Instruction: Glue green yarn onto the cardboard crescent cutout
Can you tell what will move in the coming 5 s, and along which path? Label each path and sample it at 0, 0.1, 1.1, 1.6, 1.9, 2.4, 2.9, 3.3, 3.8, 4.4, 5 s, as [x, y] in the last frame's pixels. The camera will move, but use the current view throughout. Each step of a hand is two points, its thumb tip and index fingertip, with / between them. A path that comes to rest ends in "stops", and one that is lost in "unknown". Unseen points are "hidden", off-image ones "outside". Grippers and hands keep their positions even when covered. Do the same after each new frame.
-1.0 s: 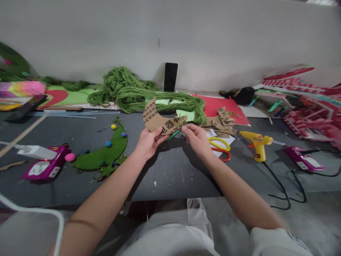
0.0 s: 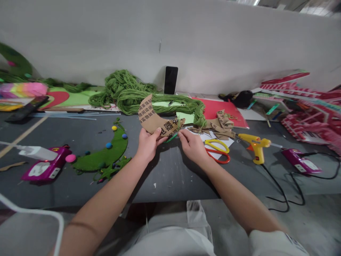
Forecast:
brown cardboard crescent: [154, 123] [154, 123] [157, 122] [159, 125] [163, 127] [165, 132] [159, 127] [157, 124] [152, 122] [157, 124] [161, 125]
green yarn strand: [178, 129] [178, 129] [175, 137] [174, 144] [177, 145] [174, 151] [174, 145] [175, 140] [174, 134] [176, 142] [175, 147]
left hand: [162, 129]/[157, 124] [162, 128]/[156, 124] [159, 127]/[156, 123] [158, 129]/[157, 122] [162, 132]/[161, 126] [164, 137]/[165, 127] [159, 133]/[157, 124] [158, 131]/[152, 124] [154, 126]/[147, 122] [156, 128]/[154, 122] [163, 134]/[159, 120]
right hand: [180, 135]/[177, 138] [180, 135]/[177, 138] [176, 144]/[172, 147] [174, 151]/[172, 154] [173, 152]/[172, 155] [174, 152]/[181, 157] [176, 145]/[179, 150] [178, 138]/[179, 144] [177, 137]/[177, 142] [178, 146]/[177, 151] [177, 150]/[180, 154]

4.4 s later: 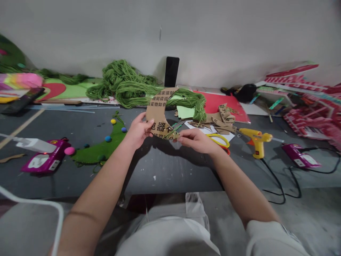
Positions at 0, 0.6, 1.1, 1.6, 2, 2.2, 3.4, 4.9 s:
brown cardboard crescent: [157, 117] [161, 119] [161, 125] [158, 122] [152, 116] [152, 114] [161, 122] [153, 114]
green yarn strand: [175, 135] [175, 140] [173, 146] [173, 141] [174, 130] [175, 128] [173, 142] [174, 134]
left hand: [156, 122]/[153, 115] [162, 127]/[159, 113] [163, 132]/[161, 117] [161, 129]/[157, 116] [157, 121]/[147, 115] [156, 120]/[148, 115] [162, 131]/[157, 118] [158, 121]/[149, 111]
right hand: [178, 140]/[177, 145] [177, 144]/[179, 148] [175, 146]/[180, 151] [175, 139]/[181, 145] [177, 132]/[178, 137] [178, 131]/[178, 136] [178, 140]/[177, 144] [177, 138]/[176, 141]

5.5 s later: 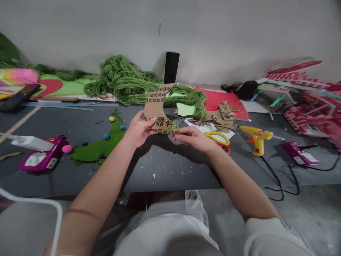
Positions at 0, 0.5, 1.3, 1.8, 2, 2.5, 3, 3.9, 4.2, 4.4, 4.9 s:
brown cardboard crescent: [155, 113] [161, 120] [154, 114] [152, 111] [154, 109] [166, 124] [164, 123] [150, 113] [149, 110] [148, 109] [155, 111]
green yarn strand: [173, 130] [175, 140] [174, 130] [175, 125] [176, 126] [176, 146] [175, 146] [175, 124] [176, 123] [175, 124] [175, 128]
left hand: [158, 119]/[153, 112] [163, 127]/[158, 116] [160, 121]/[150, 111] [158, 117]/[148, 111] [159, 117]/[151, 111] [167, 130]/[165, 118] [165, 132]/[161, 119] [156, 117]/[145, 114] [156, 116]/[145, 113] [153, 114]/[144, 110] [158, 118]/[151, 111]
right hand: [175, 137]/[172, 142] [175, 140]/[179, 144] [176, 130]/[179, 134] [178, 127]/[180, 132] [179, 130]/[180, 135] [178, 152]/[179, 155] [177, 147]/[181, 150] [179, 129]/[176, 128] [180, 127]/[179, 130] [179, 128]/[177, 131] [178, 134]/[175, 137]

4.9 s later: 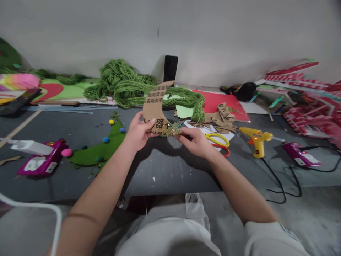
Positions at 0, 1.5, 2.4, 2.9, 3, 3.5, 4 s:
brown cardboard crescent: [154, 114] [146, 113] [148, 111] [148, 111] [149, 111] [148, 109] [149, 111]
left hand: [157, 120]/[151, 114] [154, 118]/[142, 114] [153, 118]/[143, 111] [155, 118]/[144, 112] [155, 118]/[144, 113] [156, 118]/[143, 112] [158, 119]/[145, 115]
right hand: [177, 137]/[175, 140] [178, 128]/[174, 127] [179, 134]/[175, 123] [173, 132]/[170, 137] [172, 133]/[168, 138] [175, 130]/[171, 135] [170, 132]/[169, 139]

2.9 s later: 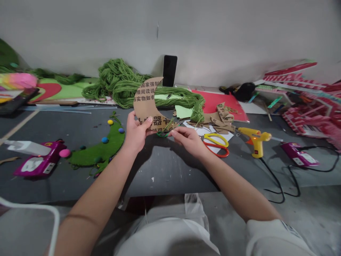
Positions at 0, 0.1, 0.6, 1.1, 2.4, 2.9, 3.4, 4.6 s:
brown cardboard crescent: [147, 111] [147, 111] [146, 109] [148, 111] [162, 123] [173, 120] [165, 101] [159, 104]
green yarn strand: [170, 129] [169, 130] [169, 130] [170, 130] [173, 135] [180, 121] [186, 95] [178, 112]
left hand: [154, 118]/[142, 113] [154, 119]/[143, 113] [155, 118]/[141, 112] [157, 119]/[144, 115] [162, 125]/[159, 118] [165, 121]/[172, 122] [172, 100]/[167, 73] [148, 108]/[145, 129]
right hand: [172, 132]/[169, 137] [171, 134]/[167, 138] [174, 130]/[170, 135] [169, 133]/[168, 139] [172, 134]/[180, 139] [181, 118]/[187, 126] [183, 96]/[189, 103] [179, 112]/[184, 117]

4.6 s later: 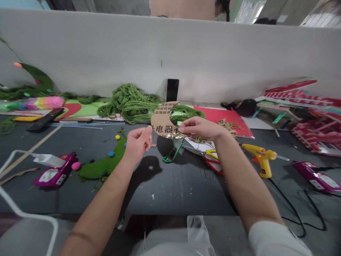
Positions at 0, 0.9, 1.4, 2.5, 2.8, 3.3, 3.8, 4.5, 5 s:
brown cardboard crescent: [161, 123] [152, 130] [151, 129] [148, 127] [159, 133] [139, 126] [153, 128] [144, 126] [124, 122]
green yarn strand: [178, 130] [173, 134] [178, 138] [171, 135] [175, 145] [162, 133] [173, 138] [162, 135] [163, 131]
left hand: [150, 128]/[148, 145] [157, 133]/[154, 141] [158, 133]/[154, 140] [154, 129]/[156, 136] [168, 142]/[163, 151] [151, 128]/[154, 138] [160, 134]/[163, 136] [157, 131]/[157, 141] [130, 118]/[133, 129]
right hand: [179, 130]/[184, 135] [171, 132]/[178, 140] [181, 144]/[188, 145] [166, 147]/[167, 148] [177, 144]/[184, 146] [160, 140]/[165, 147] [171, 144]/[175, 147] [164, 140]/[168, 145] [175, 148]/[179, 151]

